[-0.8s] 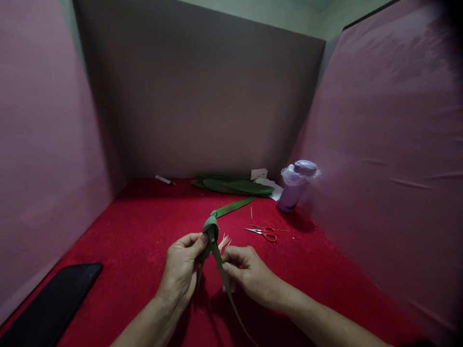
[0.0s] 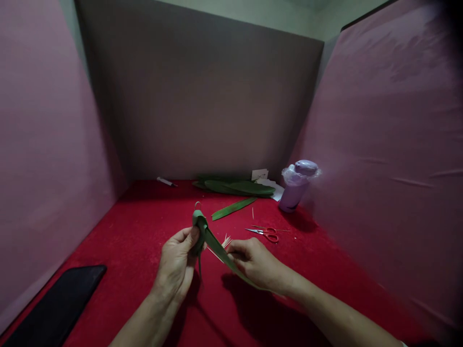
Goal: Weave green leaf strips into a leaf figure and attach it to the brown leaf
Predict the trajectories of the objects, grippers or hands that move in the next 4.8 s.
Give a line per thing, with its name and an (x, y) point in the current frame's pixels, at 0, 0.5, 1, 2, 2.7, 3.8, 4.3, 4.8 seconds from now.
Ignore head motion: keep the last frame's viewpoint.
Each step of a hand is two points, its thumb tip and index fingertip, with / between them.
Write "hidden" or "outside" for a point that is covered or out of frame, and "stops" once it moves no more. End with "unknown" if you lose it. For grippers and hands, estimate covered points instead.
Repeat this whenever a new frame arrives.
woven green leaf figure: (200, 230) (200, 230) (211, 234) (215, 240) (231, 263) (233, 265) (230, 262) (230, 261)
left hand: (201, 230)/(200, 232) (200, 230)/(199, 230) (209, 234)/(208, 234) (218, 238)/(213, 235) (211, 263)/(223, 263) (216, 260)/(225, 257) (215, 252)/(225, 251) (218, 253)/(225, 250)
right hand: (231, 257)/(227, 265) (227, 252)/(217, 236) (224, 240)/(220, 247) (223, 247)/(217, 252) (241, 254)/(229, 246) (244, 256)/(234, 249) (240, 245)/(233, 246) (243, 252)/(238, 246)

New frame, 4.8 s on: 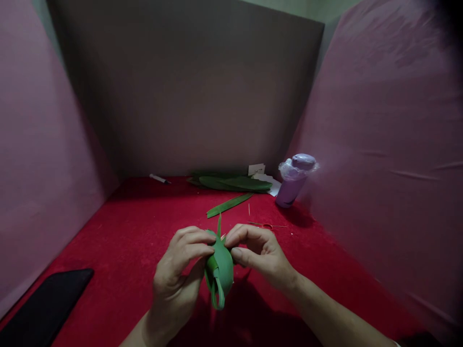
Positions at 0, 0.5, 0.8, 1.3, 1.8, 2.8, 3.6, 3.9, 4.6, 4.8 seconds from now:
woven green leaf figure: (221, 265) (222, 266) (219, 246) (223, 243) (215, 244) (214, 249) (208, 239) (210, 241) (218, 246) (218, 246)
left hand: (209, 256)/(215, 254) (211, 259)/(223, 254) (211, 251)/(216, 244) (212, 253)/(219, 240) (208, 238)/(211, 241) (212, 240)/(214, 247) (207, 236)/(206, 234) (210, 240)/(208, 238) (215, 243)/(216, 244) (216, 245)/(216, 245)
right hand: (235, 255)/(229, 248) (236, 251)/(230, 244) (227, 257)/(226, 241) (225, 246)/(226, 248) (222, 246)/(224, 245) (222, 243)/(224, 249) (205, 263)/(215, 242) (217, 249)/(217, 241) (223, 240)/(229, 236) (225, 242)/(228, 237)

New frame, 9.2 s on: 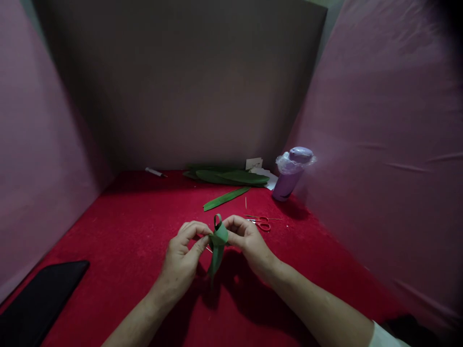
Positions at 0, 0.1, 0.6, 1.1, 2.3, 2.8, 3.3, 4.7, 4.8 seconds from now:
woven green leaf figure: (218, 240) (218, 241) (220, 237) (224, 240) (221, 232) (206, 231) (204, 239) (212, 238) (211, 237)
left hand: (210, 234)/(213, 239) (210, 236)/(215, 243) (211, 235)/(213, 238) (213, 238)/(218, 242) (219, 243)/(218, 235) (209, 232)/(211, 230) (203, 234)/(210, 230) (211, 237)/(215, 229) (210, 237)/(215, 232)
right hand: (221, 232)/(223, 232) (220, 234)/(223, 234) (223, 231)/(225, 231) (223, 239)/(224, 234) (225, 224)/(227, 226) (220, 231)/(219, 237) (215, 251)/(218, 253) (220, 243)/(225, 247) (223, 243)/(228, 249)

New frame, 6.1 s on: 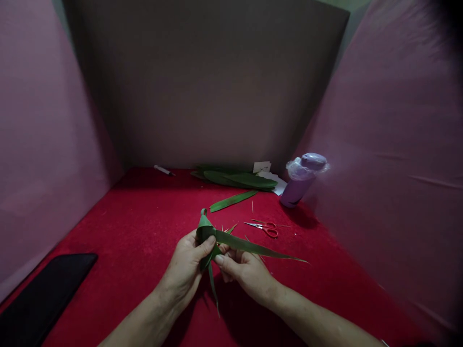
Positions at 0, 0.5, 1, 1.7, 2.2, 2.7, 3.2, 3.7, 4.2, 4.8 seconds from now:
woven green leaf figure: (207, 238) (203, 241) (206, 243) (206, 247) (203, 251) (200, 251) (209, 243) stops
left hand: (221, 238)/(216, 239) (216, 237)/(209, 234) (217, 236)/(210, 234) (202, 220)/(205, 223) (202, 221)/(204, 224) (200, 223)/(202, 226) (211, 228)/(215, 235) (213, 229)/(211, 230) (213, 230)/(213, 234) (211, 232)/(211, 229)
right hand: (215, 256)/(219, 261) (209, 272)/(218, 273) (210, 283)/(218, 278) (209, 268)/(214, 273) (204, 279)/(210, 284) (207, 283)/(209, 295) (208, 264)/(206, 274) (224, 241)/(224, 243) (225, 250)/(226, 259) (221, 258)/(223, 263)

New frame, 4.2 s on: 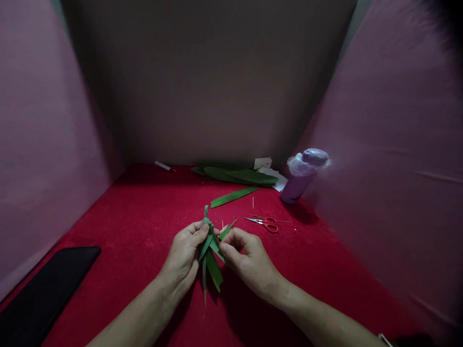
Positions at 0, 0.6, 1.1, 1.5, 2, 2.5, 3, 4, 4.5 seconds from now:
woven green leaf figure: (208, 239) (208, 240) (210, 239) (211, 241) (209, 243) (210, 243) (220, 234) (221, 239) (220, 239)
left hand: (213, 225)/(213, 229) (212, 227)/(212, 223) (214, 228)/(213, 227) (216, 230)/(214, 229) (213, 229)/(212, 229) (215, 228)/(214, 226) (222, 232)/(222, 241) (223, 231)/(220, 242) (219, 229)/(216, 241)
right hand: (225, 244)/(226, 252) (221, 252)/(223, 257) (219, 248)/(219, 251) (220, 250)/(221, 256) (219, 257)/(220, 261) (220, 254)/(222, 258) (228, 240)/(229, 246) (218, 254)/(220, 257) (217, 261)/(217, 264)

